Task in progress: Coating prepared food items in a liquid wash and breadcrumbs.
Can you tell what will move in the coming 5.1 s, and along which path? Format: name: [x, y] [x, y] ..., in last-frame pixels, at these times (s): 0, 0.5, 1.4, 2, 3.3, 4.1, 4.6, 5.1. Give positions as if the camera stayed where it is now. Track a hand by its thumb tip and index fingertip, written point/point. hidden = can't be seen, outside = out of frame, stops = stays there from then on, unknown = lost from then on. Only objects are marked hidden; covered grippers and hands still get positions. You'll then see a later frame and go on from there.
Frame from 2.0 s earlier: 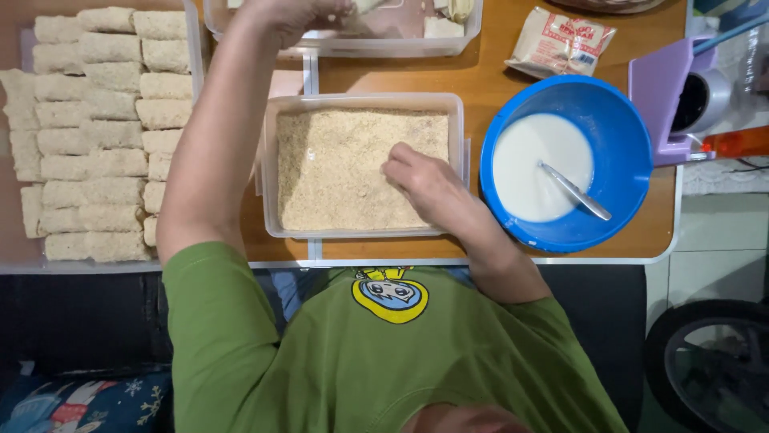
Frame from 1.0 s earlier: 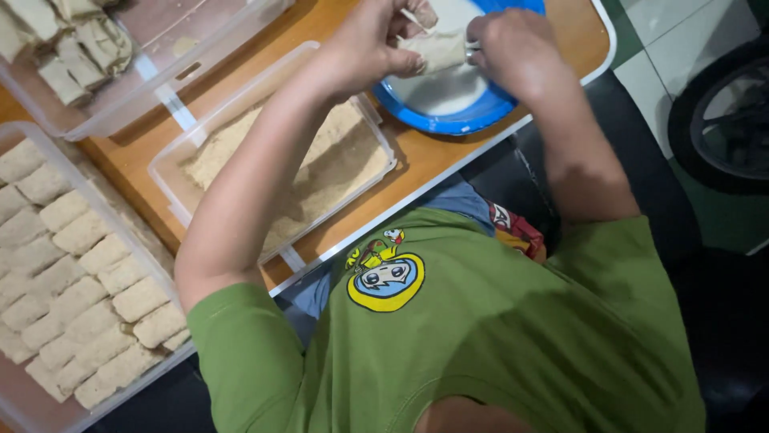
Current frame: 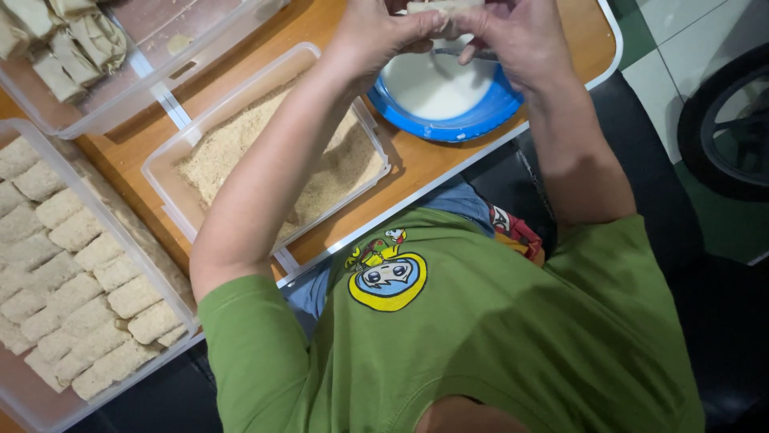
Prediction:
pale wrapped spring roll: [445, 17] [454, 13] [441, 20] [420, 53] hidden hidden hidden [468, 89]
metal fork: [463, 52] [463, 52] [463, 52] [487, 30] outside [469, 32] [467, 61] outside
left hand: [440, 22]/[439, 10] [444, 8]/[443, 2] [427, 19]/[422, 12] [402, 33]/[415, 10] [437, 79]/[457, 41] [453, 79]/[465, 31] [453, 87]/[469, 31] [443, 100]/[460, 48]
right hand: [460, 14]/outside outside [473, 26]/[476, 13] [526, 34]/[514, 36] outside [520, 41]/[502, 32] [543, 78]/[523, 61] [565, 29]/[545, 16]

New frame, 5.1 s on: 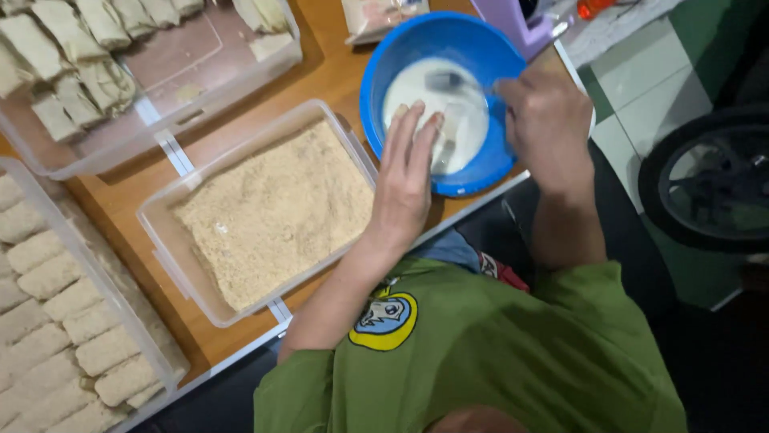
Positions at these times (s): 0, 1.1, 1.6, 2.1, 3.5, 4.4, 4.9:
pale wrapped spring roll: [442, 149] [406, 123] [402, 125] [397, 128] [411, 132] [405, 140] [409, 141]
metal fork: [478, 88] [484, 99] [444, 109] [457, 93] [491, 98] [456, 135] [462, 144]
left hand: [421, 157]/[436, 117] [376, 72]/[382, 66] unknown
right hand: [516, 106]/[499, 95] [516, 89]/[512, 95] [471, 109]/[467, 105] [505, 87]/[496, 88] [531, 97]/[524, 92] [470, 131]/[459, 122] [475, 140]/[466, 130]

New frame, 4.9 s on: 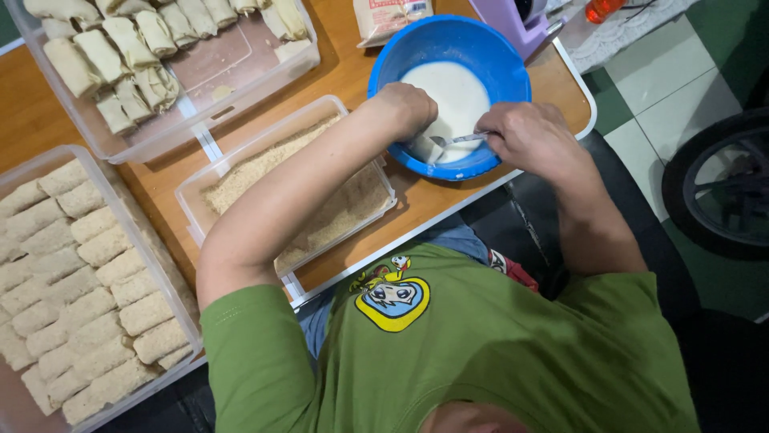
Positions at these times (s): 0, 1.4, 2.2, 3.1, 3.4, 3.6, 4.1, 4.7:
pale wrapped spring roll: [428, 142] [443, 101] [434, 87] [452, 75] [452, 76] [448, 79] [370, 103] [287, 167]
metal fork: [471, 137] [471, 117] [437, 99] stops
left hand: [409, 122]/[414, 122] [436, 89]/[435, 84] [430, 68]/[427, 72] [443, 75]/[423, 72] [443, 74]/[428, 64] [445, 78]/[427, 68] [355, 96]/[345, 97] [278, 167]/[262, 170]
right hand: [490, 138]/[481, 129] [472, 102]/[468, 94] [444, 100]/[438, 69] [452, 93]/[453, 61] [453, 92]/[450, 68] [447, 98]/[444, 73] [411, 100]/[403, 77] [329, 174]/[315, 163]

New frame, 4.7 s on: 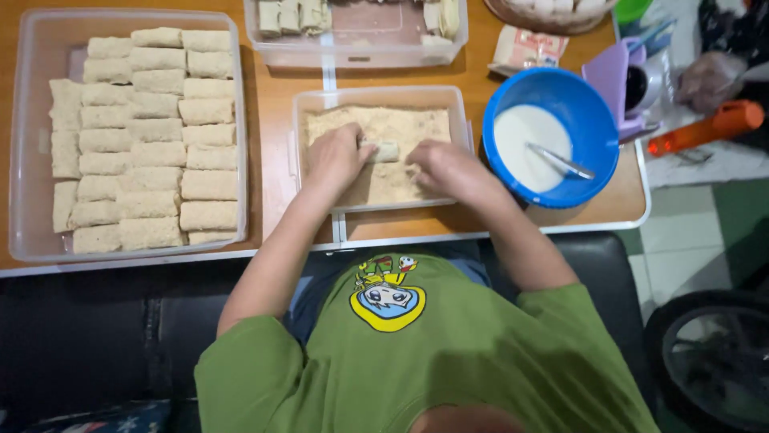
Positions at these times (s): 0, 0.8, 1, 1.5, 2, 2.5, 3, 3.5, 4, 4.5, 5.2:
left hand: [376, 147]/[360, 141] [360, 182]/[358, 161] [360, 164]/[361, 150] [373, 163]/[382, 149] [380, 205]/[357, 140] [356, 181]/[358, 167] [374, 169]/[378, 149] [379, 186]/[372, 155] [371, 196]/[361, 134] [372, 168]/[370, 120] [370, 168]/[375, 156]
right hand: [418, 179]/[412, 163] [428, 167]/[428, 164] [412, 154]/[407, 141] [397, 155]/[395, 141] [433, 189]/[443, 146] [432, 183]/[434, 172] [406, 173]/[395, 143] [419, 178]/[417, 159] [397, 209]/[394, 183] [398, 169]/[393, 157] [399, 179]/[385, 140]

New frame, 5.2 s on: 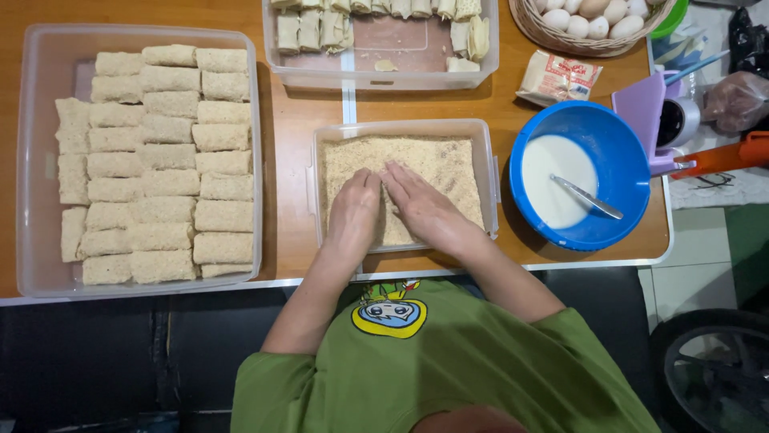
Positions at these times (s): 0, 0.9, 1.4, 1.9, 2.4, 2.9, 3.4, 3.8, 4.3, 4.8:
left hand: [369, 195]/[375, 183] [400, 214]/[374, 164] [396, 211]/[377, 164] [373, 205]/[359, 161] [372, 203]/[363, 161] [366, 236]/[388, 174] [379, 189]/[386, 171] [373, 203]/[379, 170] [363, 226]/[352, 164] [350, 220]/[352, 200]
right hand: [399, 206]/[385, 168] [426, 171]/[429, 168] [438, 211]/[431, 198] [392, 201]/[374, 172] [385, 212]/[371, 175] [439, 229]/[426, 219] [402, 193]/[396, 180] [407, 205]/[393, 171] [428, 221]/[437, 182] [424, 222]/[424, 205]

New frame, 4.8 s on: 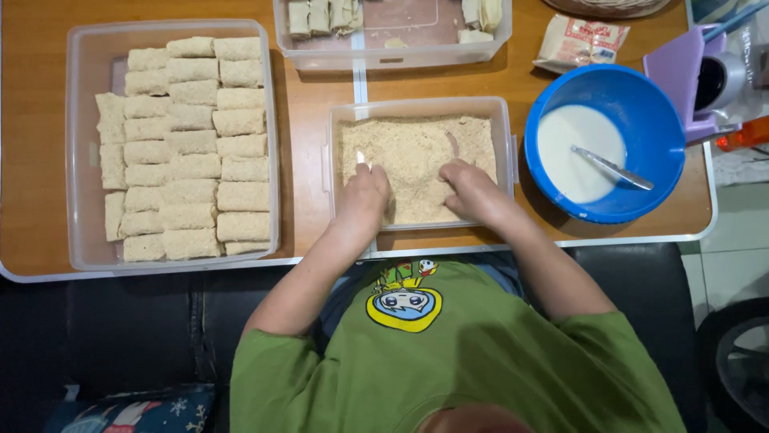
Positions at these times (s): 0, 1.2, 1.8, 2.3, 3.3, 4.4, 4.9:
left hand: [372, 200]/[373, 180] [381, 209]/[376, 163] [371, 190]/[375, 138] [381, 166]/[394, 131] [395, 174]/[386, 154] [381, 165]/[381, 129] [382, 178]/[386, 143]
right hand: [447, 199]/[447, 182] [462, 202]/[460, 188] [405, 214]/[394, 188] [412, 169]/[394, 152] [423, 173]/[417, 148] [408, 157]/[400, 139] [409, 190]/[400, 142]

